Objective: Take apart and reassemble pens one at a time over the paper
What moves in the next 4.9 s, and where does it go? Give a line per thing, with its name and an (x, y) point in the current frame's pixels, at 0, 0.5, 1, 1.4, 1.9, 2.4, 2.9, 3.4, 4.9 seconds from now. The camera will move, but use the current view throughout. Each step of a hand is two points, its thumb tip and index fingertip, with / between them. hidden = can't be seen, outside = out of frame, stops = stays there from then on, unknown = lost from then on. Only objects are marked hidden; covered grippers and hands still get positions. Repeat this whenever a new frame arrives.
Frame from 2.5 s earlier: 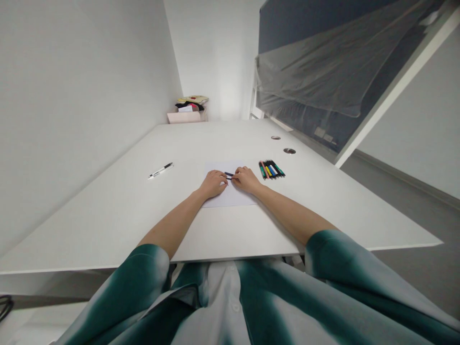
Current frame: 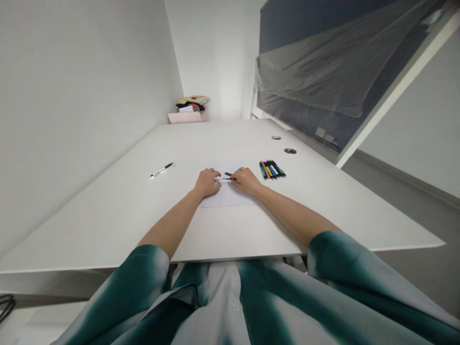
thin pen refill: (228, 179) (228, 178) (228, 179) (228, 179) (227, 179) (222, 174) (209, 173) (210, 173) hidden
left hand: (218, 183)/(221, 177) (218, 180)/(220, 180) (220, 179)/(222, 178) (222, 181)/(225, 179) (224, 181)/(227, 180) (217, 177)/(219, 177) (206, 174)/(207, 175) (207, 175)/(208, 176) (221, 179)/(220, 177)
right hand: (233, 181)/(229, 180) (233, 181)/(229, 180) (233, 181)/(230, 180) (232, 180)/(229, 180) (231, 181)/(227, 181) (240, 172)/(234, 171) (240, 175)/(237, 175) (240, 174)/(237, 174) (234, 180)/(231, 173)

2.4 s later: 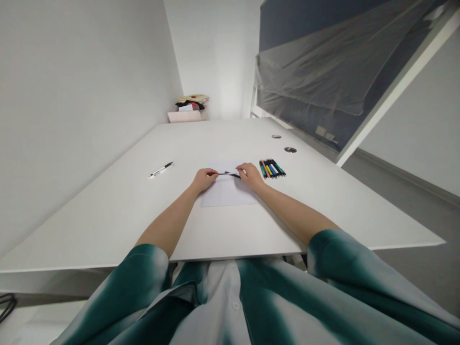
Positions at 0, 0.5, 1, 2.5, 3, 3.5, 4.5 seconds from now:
thin pen refill: (221, 173) (209, 172) (210, 173) hidden hidden hidden hidden
left hand: (217, 176)/(219, 176) (206, 174)/(207, 174) (207, 175)/(207, 175) (220, 178)/(220, 176) stops
right hand: (239, 171)/(234, 171) (240, 175)/(237, 175) (240, 174)/(237, 173) (234, 179)/(230, 173) stops

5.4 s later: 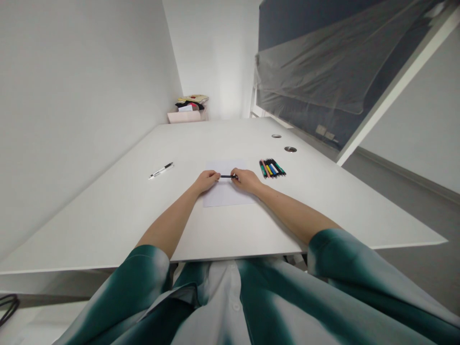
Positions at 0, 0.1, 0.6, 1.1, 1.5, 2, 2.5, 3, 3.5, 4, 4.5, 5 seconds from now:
black pen: (229, 176) (229, 176) (227, 176) (227, 176) (228, 175) (227, 172) (230, 169) (234, 169) (248, 164) (244, 167) (245, 166) (249, 164)
right hand: (233, 179)/(231, 176) (232, 179)/(231, 176) (231, 178)/(229, 177) (232, 177)/(229, 176) (232, 178)/(232, 175) (238, 169)/(238, 168) (242, 163)/(236, 164) (237, 159)/(230, 169) (237, 170)/(237, 175) (235, 173)/(236, 180) (236, 172)/(237, 179) (238, 169)/(237, 173)

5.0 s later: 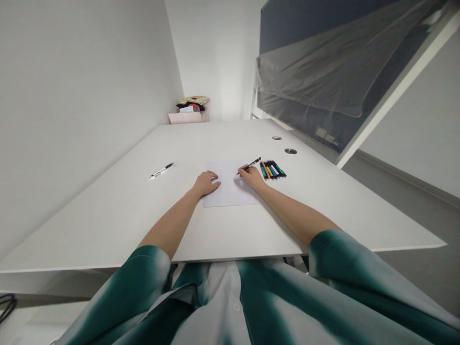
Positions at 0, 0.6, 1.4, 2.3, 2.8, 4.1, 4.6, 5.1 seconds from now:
black pen: (249, 165) (241, 170) (233, 171) (226, 179) (230, 180) (261, 166) (261, 167) (261, 169)
left hand: (218, 183)/(217, 179) (226, 179)/(228, 179) (222, 178)/(223, 179) (217, 179)/(219, 179) (218, 179)/(219, 171) (216, 180)/(215, 174) stops
right hand: (238, 170)/(237, 174) (230, 174)/(230, 174) (247, 162)/(235, 166) (231, 184)/(228, 181) (230, 182)/(228, 178) (261, 169)/(261, 164) (253, 165)/(251, 164) (235, 181)/(233, 177)

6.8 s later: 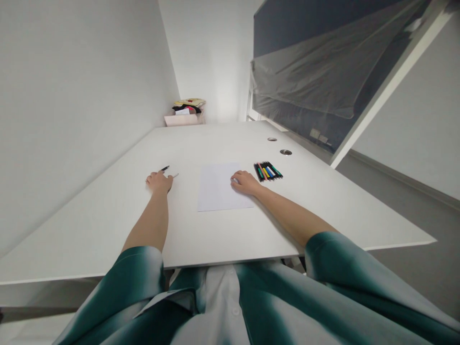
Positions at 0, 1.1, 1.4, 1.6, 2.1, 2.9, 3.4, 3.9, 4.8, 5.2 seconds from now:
white pen: (172, 177) (221, 172) stops
left hand: (169, 176)/(164, 173) (214, 174)/(213, 172) (217, 176)/(215, 175) (214, 175)/(211, 174) (209, 173)/(208, 173) (209, 173)/(206, 174) (208, 173)/(206, 175) stops
right hand: (232, 183)/(230, 180) (232, 174)/(228, 172) (234, 173)/(234, 172) (235, 171)/(237, 171) (234, 172)/(237, 170) (234, 172)/(237, 172) stops

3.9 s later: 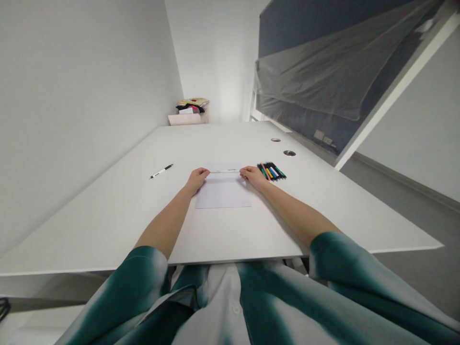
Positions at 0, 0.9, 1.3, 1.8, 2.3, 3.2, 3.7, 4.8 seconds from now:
right hand: (237, 171)/(240, 173) (236, 170)/(240, 175) (236, 170)/(241, 175) (237, 170)/(242, 176) (237, 169)/(241, 176) (237, 168)/(241, 176) (237, 172)/(239, 172) (232, 173)/(238, 183)

